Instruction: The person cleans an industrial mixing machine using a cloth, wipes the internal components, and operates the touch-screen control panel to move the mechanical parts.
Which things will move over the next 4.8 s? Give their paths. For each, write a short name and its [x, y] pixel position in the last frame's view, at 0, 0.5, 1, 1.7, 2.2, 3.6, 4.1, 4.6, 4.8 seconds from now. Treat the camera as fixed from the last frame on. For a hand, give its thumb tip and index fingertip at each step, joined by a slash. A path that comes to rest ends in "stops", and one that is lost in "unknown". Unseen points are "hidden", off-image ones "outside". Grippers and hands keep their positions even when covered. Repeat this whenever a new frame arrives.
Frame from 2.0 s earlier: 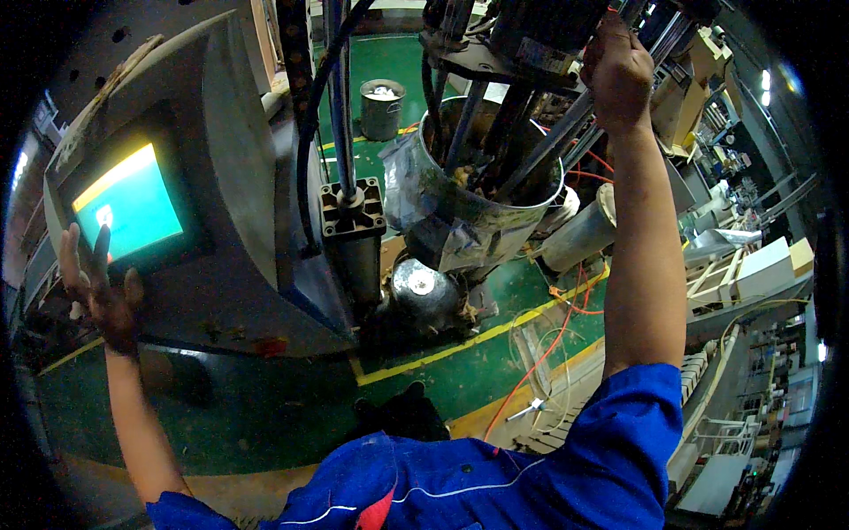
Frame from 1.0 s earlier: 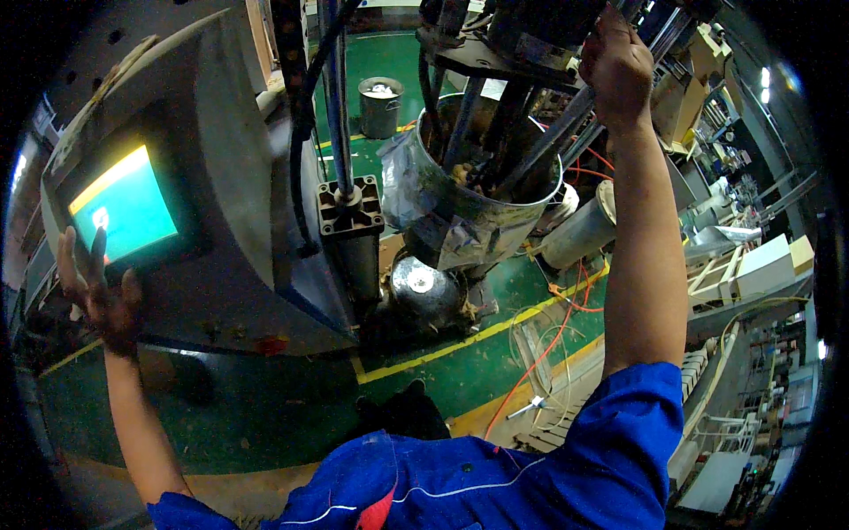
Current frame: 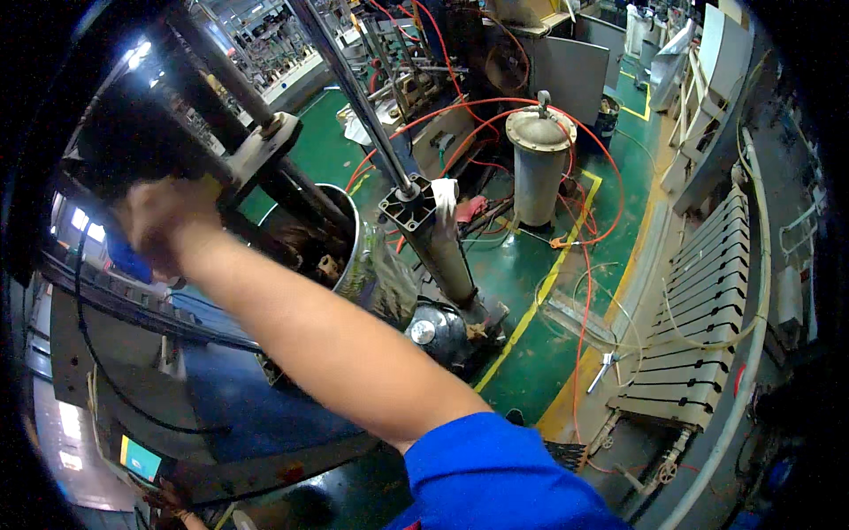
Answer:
long metal rod: [249, 236] [241, 259] [241, 279] [223, 265] [228, 269] [348, 163] [343, 158] [344, 162] [322, 179]
left hand: [151, 467]/[132, 459] [178, 492]/[157, 493] [349, 416]/[305, 402] [273, 288]/[280, 285] [267, 301]/[277, 301] [162, 477]/[132, 477] [144, 459]/[100, 443] [146, 454]/[100, 437] [146, 453]/[98, 436]
right hand: [130, 213]/[142, 218] [129, 217]/[133, 214] [135, 223]/[147, 221] [139, 180]/[175, 196] [149, 189]/[162, 188] [276, 58]/[305, 58] [267, 62]/[290, 50] [262, 59]/[295, 65] [237, 73]/[276, 78]

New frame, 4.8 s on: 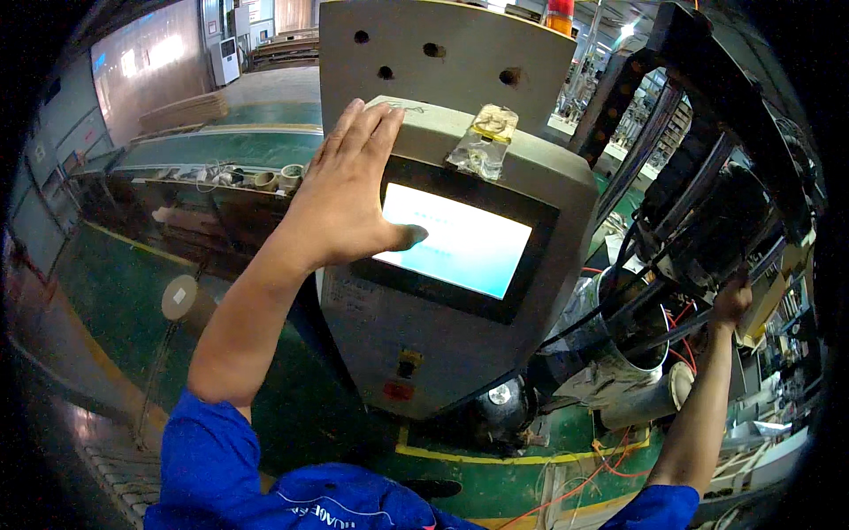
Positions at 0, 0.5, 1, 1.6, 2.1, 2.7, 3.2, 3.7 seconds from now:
long metal rod: [690, 325] [692, 324] [695, 323] [697, 323] [706, 332] [677, 332] stops
right hand: [745, 264]/[732, 271] [742, 266]/[735, 270] [739, 273]/[744, 271] [742, 266]/[737, 275] [748, 271]/[752, 279] [746, 254]/[741, 260] stops

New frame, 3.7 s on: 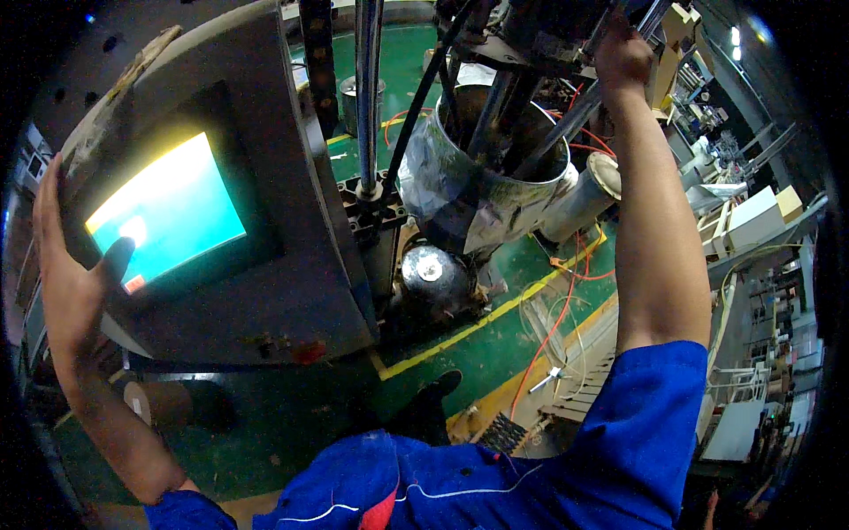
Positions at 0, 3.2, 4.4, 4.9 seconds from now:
long metal rod: [568, 125] [597, 112] [571, 118] [572, 119]
right hand: [606, 18]/[611, 25] [630, 32]/[638, 25] [611, 12]/[610, 25] [611, 12]/[610, 27]

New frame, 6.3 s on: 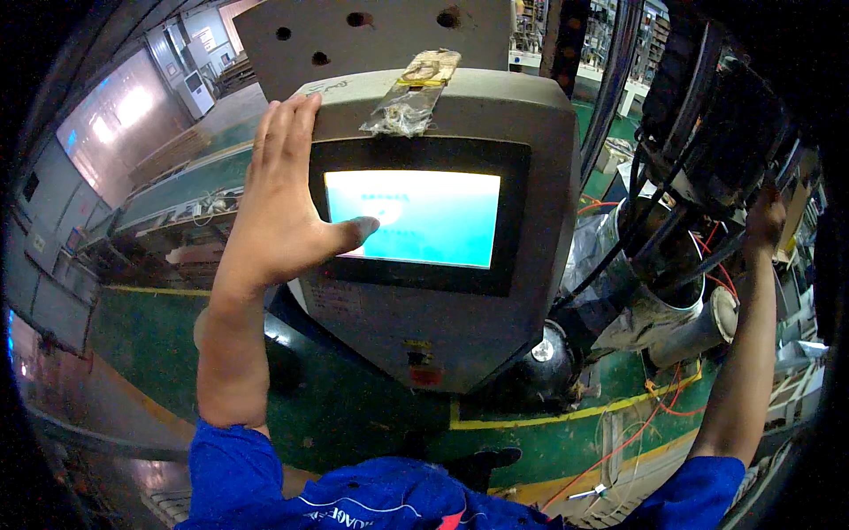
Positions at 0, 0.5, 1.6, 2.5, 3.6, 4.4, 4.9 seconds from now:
left hand: [367, 218]/[313, 96] [371, 217]/[311, 95] [363, 209]/[310, 89] [351, 204]/[303, 91] unknown
right hand: [767, 174]/[761, 184] [767, 176]/[763, 181] [762, 164]/[757, 174] [762, 158]/[755, 176] [759, 161]/[753, 177] [754, 155]/[750, 171] [730, 160]/[731, 166]

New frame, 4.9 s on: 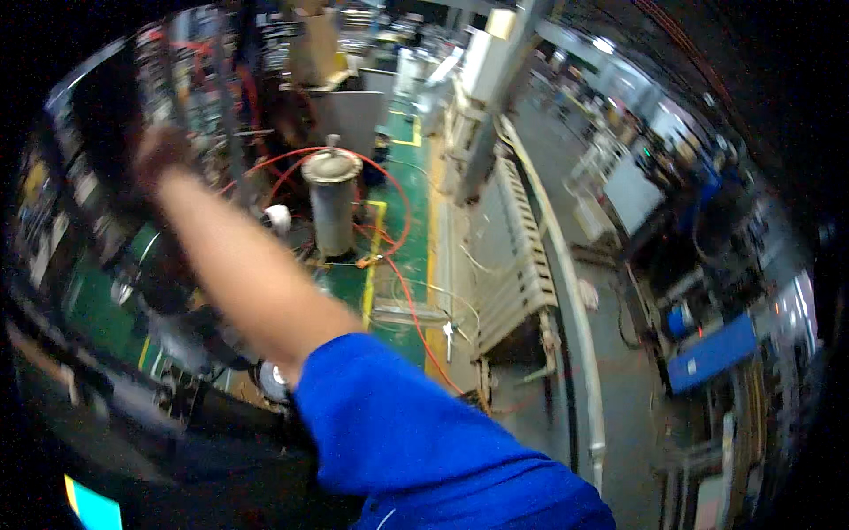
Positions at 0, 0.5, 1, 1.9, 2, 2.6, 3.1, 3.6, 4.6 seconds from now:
long metal rod: hidden hidden hidden hidden hidden hidden [169, 238] [177, 230] [190, 215]
right hand: [131, 148]/[143, 144] [115, 179]/[117, 167] [89, 179]/[93, 173] [74, 201]/[83, 201] [77, 196]/[86, 197] [138, 128]/[149, 134] [110, 144]/[128, 152] [115, 131]/[132, 146] [128, 131]/[146, 130]

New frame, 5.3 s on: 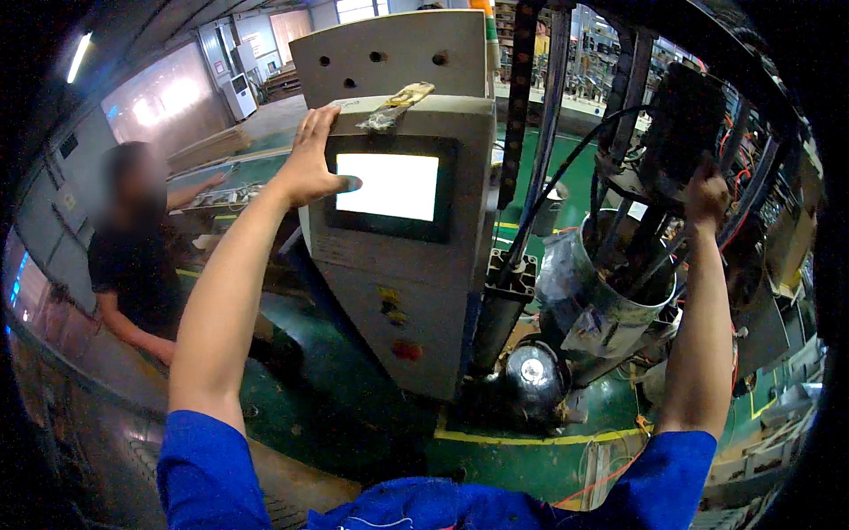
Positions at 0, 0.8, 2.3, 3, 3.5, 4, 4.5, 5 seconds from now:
left hand: [357, 182]/[337, 107] [332, 173]/[327, 106] [400, 235]/[399, 167] [592, 359]/[585, 309] [574, 273]/[556, 252] [501, 267]/[492, 256] [503, 271]/[498, 265] [528, 270]/[525, 265]
right hand: [695, 154]/[700, 173] [703, 145]/[696, 165] [702, 150]/[699, 171] [684, 166]/[675, 164] [696, 286]/[692, 287] [660, 259]/[655, 260] [650, 260]/[646, 257] [651, 257]/[643, 253]

